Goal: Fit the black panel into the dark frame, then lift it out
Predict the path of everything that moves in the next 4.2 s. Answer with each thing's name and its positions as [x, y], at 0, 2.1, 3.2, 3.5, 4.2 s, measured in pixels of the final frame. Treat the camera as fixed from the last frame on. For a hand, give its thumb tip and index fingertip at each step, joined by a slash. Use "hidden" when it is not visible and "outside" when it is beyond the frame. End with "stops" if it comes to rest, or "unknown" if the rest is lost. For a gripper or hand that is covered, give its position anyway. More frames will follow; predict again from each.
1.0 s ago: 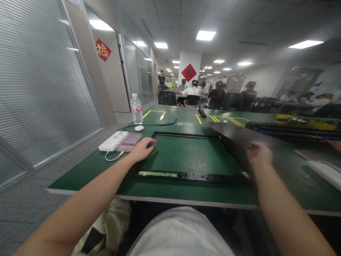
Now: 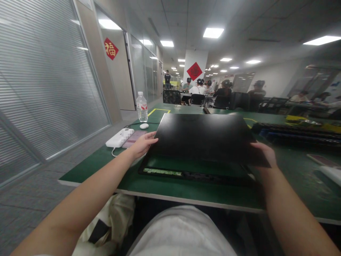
black flat panel: [205, 137] [196, 143] stops
left hand: [160, 141]/[160, 132] [162, 148]/[158, 134] stops
right hand: [249, 144]/[248, 138] [234, 149]/[232, 150] stops

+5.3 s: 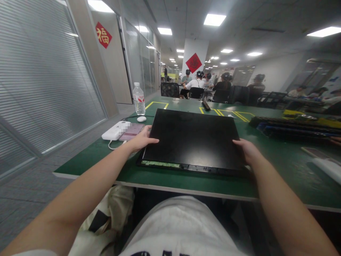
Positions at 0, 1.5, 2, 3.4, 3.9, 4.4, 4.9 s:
black flat panel: [194, 136] [187, 137] [187, 140] stops
left hand: [160, 142]/[157, 128] [152, 132]/[153, 127] [157, 135]/[155, 132] [158, 138]/[157, 132] stops
right hand: [231, 143]/[230, 140] [235, 139]/[234, 136] [236, 140]/[237, 139] [235, 144]/[233, 144] stops

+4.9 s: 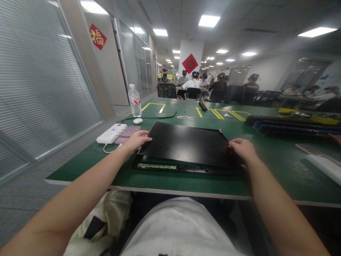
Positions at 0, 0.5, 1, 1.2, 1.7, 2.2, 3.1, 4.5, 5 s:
left hand: [154, 140]/[152, 135] [154, 135]/[152, 133] [154, 141]/[151, 138] [154, 143]/[151, 141] [154, 144]/[151, 143] [155, 146]/[154, 136] [151, 163]/[162, 146] [155, 162]/[162, 149] [156, 159]/[159, 150]

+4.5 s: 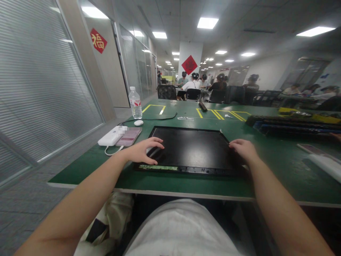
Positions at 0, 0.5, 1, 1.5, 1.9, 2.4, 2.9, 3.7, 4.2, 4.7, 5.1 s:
left hand: [156, 163]/[163, 151] [157, 161]/[160, 151] [150, 145]/[151, 142] [147, 145]/[153, 143] [147, 146]/[154, 143] [147, 145]/[153, 141] [146, 146]/[154, 138] [151, 141]/[152, 133] [153, 140]/[152, 133] stops

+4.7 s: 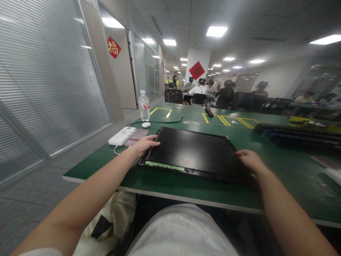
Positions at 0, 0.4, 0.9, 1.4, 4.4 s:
left hand: [161, 145]/[162, 137] [161, 144]/[161, 136] [162, 142]/[162, 133] [162, 142]/[161, 132] [157, 147]/[163, 145]

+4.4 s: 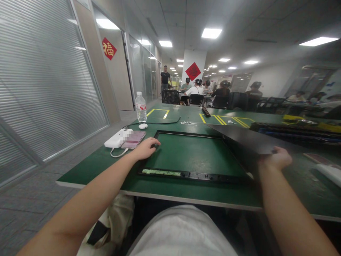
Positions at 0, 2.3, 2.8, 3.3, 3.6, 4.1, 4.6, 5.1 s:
black flat panel: hidden hidden [232, 132] [204, 138] [191, 137] [185, 141] [187, 144] [189, 146]
left hand: [154, 149]/[160, 146] [156, 150]/[161, 148] [160, 139]/[160, 136] [154, 136]/[160, 129] [149, 132]/[153, 126] [146, 133]/[151, 125] [151, 139]/[151, 131] [154, 143]/[153, 135]

